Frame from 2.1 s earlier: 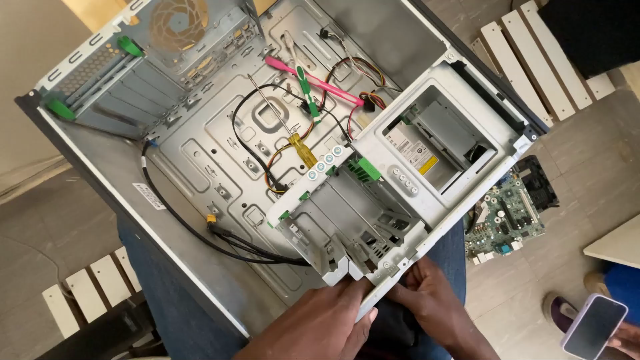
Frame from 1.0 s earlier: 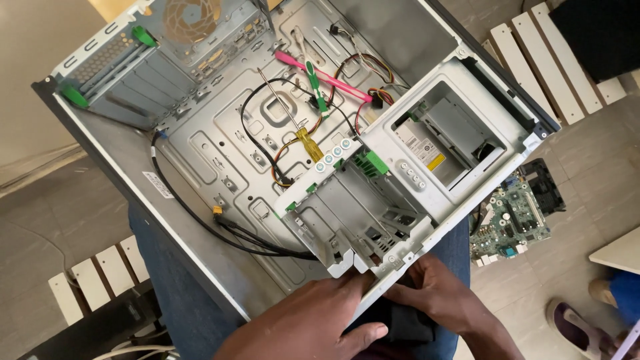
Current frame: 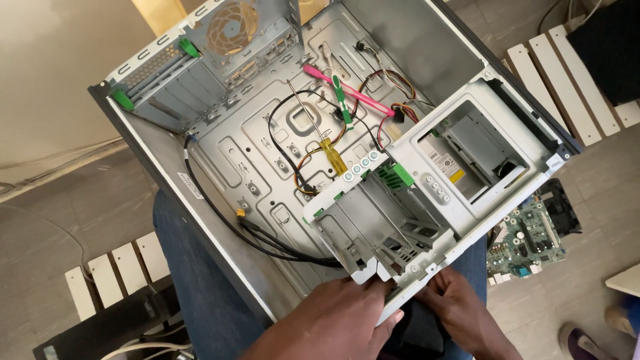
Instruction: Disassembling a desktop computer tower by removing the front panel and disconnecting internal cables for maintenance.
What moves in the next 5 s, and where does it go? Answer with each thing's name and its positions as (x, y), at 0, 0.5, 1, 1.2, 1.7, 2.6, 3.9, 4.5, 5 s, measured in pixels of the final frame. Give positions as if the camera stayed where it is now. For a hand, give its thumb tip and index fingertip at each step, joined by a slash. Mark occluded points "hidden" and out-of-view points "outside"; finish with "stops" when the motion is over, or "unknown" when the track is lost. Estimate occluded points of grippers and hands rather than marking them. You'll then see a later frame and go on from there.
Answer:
black cable bundle: (281, 249) (281, 249) (281, 249) (281, 249) (281, 249) (281, 249) (281, 249) (273, 244) (263, 240)
left hand: (398, 317)/(380, 311) (395, 332)/(393, 304) (396, 337)/(399, 302) (399, 341)/(399, 301) (400, 352)/(411, 296) (399, 354)/(411, 294) outside/(412, 299) (352, 315)/(305, 313) (327, 297)/(294, 305)
right hand: (405, 283)/(396, 279) (408, 282)/(414, 282) (408, 279)/(418, 253) (409, 277)/(414, 249) (406, 276)/(397, 267) (406, 278)/(399, 262) (409, 282)/(394, 272) (410, 284)/(446, 287) (409, 275)/(405, 278)

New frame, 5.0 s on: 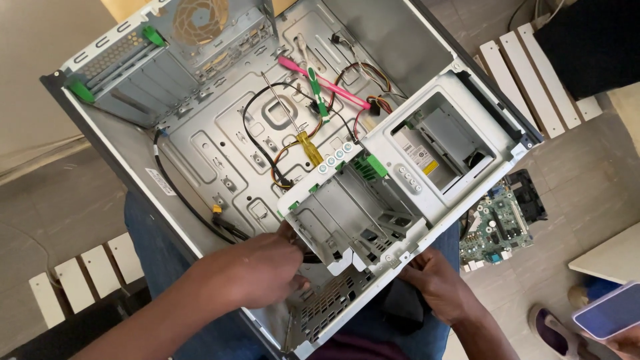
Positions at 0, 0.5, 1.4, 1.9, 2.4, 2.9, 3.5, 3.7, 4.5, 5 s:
open metal computer case: (298, 150) (298, 150) (298, 150) (298, 150) (335, 160) (329, 167) (325, 170) (317, 166) (318, 165) (311, 165)
black cable bundle: (238, 235) (235, 236) (223, 239) (228, 236) (230, 235) (236, 239) (241, 239) (235, 237) stops
black cloth: (403, 305) (406, 304) (412, 305) (416, 310) (402, 310) (397, 308) (420, 316) (420, 313) stops
left hand: (304, 289)/(270, 299) (294, 282)/(279, 280) (262, 276)/(281, 268) (267, 283)/(264, 291) (266, 278)/(280, 269) (270, 289)/(292, 264) (283, 274)/(291, 280) (277, 271)/(284, 281) (291, 265)/(271, 273) (276, 268)/(274, 272)
right hand: (386, 264)/(382, 267) (394, 270)/(392, 272) (400, 273)/(420, 287) (400, 271)/(388, 266) (397, 265)/(389, 247) (397, 267)/(393, 248) (412, 276)/(401, 246) (409, 276)/(419, 240) (405, 264)/(400, 259) (409, 270)/(403, 263)

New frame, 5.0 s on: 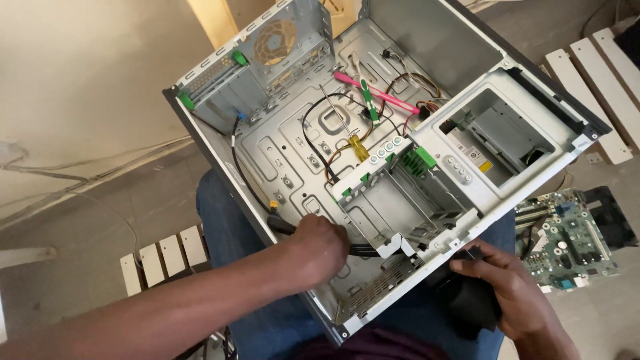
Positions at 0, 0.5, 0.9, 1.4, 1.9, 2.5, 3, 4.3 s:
black front USB port module: (462, 258) (459, 277) (470, 274) (482, 299) (487, 277) (485, 278) (487, 276) (479, 264)
black cable bundle: (287, 229) (287, 229) (293, 233) (319, 231) (339, 237) stops
black cloth: (471, 305) (481, 305) (487, 303) (517, 310) (506, 324) (590, 312) (479, 318) (505, 299)
left hand: (324, 260)/(322, 263) (336, 251)/(330, 261) (344, 262)/(332, 282) (331, 273)/(349, 260) (472, 325)/(449, 295) (476, 295)/(478, 249) (459, 288)/(475, 248) (451, 279)/(475, 248)
right hand: (455, 264)/(450, 258) (474, 267)/(468, 262) (449, 254)/(448, 236) (484, 277)/(472, 257) (512, 251)/(481, 258) (599, 281)/(604, 242) (476, 324)/(480, 299) (474, 304)/(495, 268)

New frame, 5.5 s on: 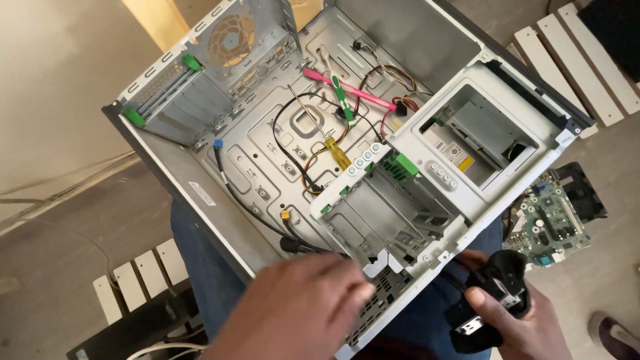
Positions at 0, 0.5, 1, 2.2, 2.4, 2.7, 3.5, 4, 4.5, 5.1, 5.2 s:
black front USB port module: (487, 308) (479, 300) (463, 280) (452, 276) (450, 274) (448, 274) (447, 273) (447, 273) (445, 276) (448, 272) (450, 271)
black cable bundle: (308, 247) (286, 241) (276, 245) (319, 257) (320, 258) (319, 257) (301, 254) (295, 252) (297, 251) (319, 255) (265, 231)
black cloth: (497, 282) (475, 276) (459, 307) (472, 310) (472, 311) (471, 310) (469, 308) (469, 308) (467, 312) (446, 313) (445, 314)
left hand: (374, 301)/(362, 305) (347, 301)/(340, 280) (346, 300)/(331, 279) (282, 254)/(295, 251) (282, 254)/(302, 239) (281, 260)/(295, 248) (262, 240)/(275, 235) (257, 243)/(275, 234) (268, 257)/(282, 236) (297, 270)/(293, 264) (325, 284)/(298, 280)
right hand: (470, 282)/(468, 264) (470, 276)/(457, 270) (477, 266)/(458, 269) (448, 264)/(470, 243) (443, 261)/(468, 242) (439, 259)/(454, 262) (445, 256)/(466, 247) (443, 255)/(460, 247) (439, 270)/(472, 249) (431, 270)/(423, 259) (429, 271)/(419, 256)

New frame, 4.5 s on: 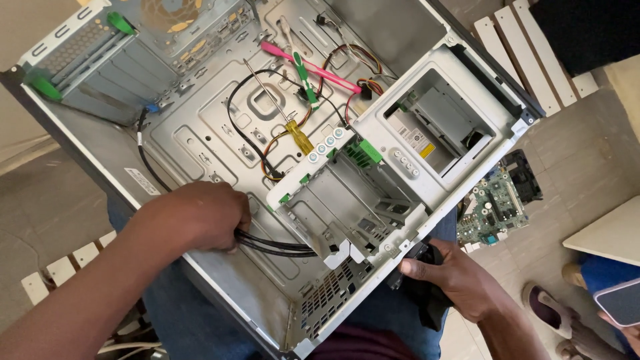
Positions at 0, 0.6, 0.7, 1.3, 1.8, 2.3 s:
black front USB port module: (410, 265) (412, 261) (415, 261) (417, 257) (412, 261) (440, 242)
black cable bundle: (260, 243) (283, 247) (223, 224) (229, 229) (232, 232) (252, 241)
black cloth: (429, 299) (410, 301) (409, 303) (405, 294) (400, 297) (431, 285)
left hand: (227, 250)/(243, 227) (259, 264)/(255, 258) (290, 278)/(261, 275) (279, 278)/(277, 280) (281, 279)/(283, 281) (411, 358)/(415, 332)
right hand: (405, 260)/(435, 238) (397, 260)/(389, 248) (395, 261)/(385, 246) (382, 253)/(386, 238) (376, 267)/(386, 239) (440, 227)/(438, 233)

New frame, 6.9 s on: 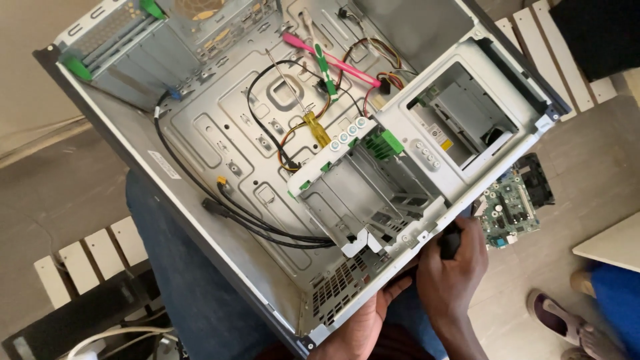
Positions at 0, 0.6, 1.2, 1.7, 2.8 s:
black front USB port module: (432, 250) (421, 261) (416, 260) (418, 260) (421, 275)
black cable bundle: (268, 230) (268, 230) (295, 245) (298, 247) (306, 248)
black cloth: (450, 243) (439, 267) (411, 290) (416, 289) (429, 296)
left hand: (374, 347)/(387, 319) (395, 274)/(391, 293) (280, 246)/(273, 228) (253, 245)/(267, 249) (254, 251)/(262, 264)
right hand: (440, 234)/(442, 229) (419, 242)/(414, 250) (397, 248)/(392, 244) (399, 250)/(398, 256) (419, 269)/(426, 256)

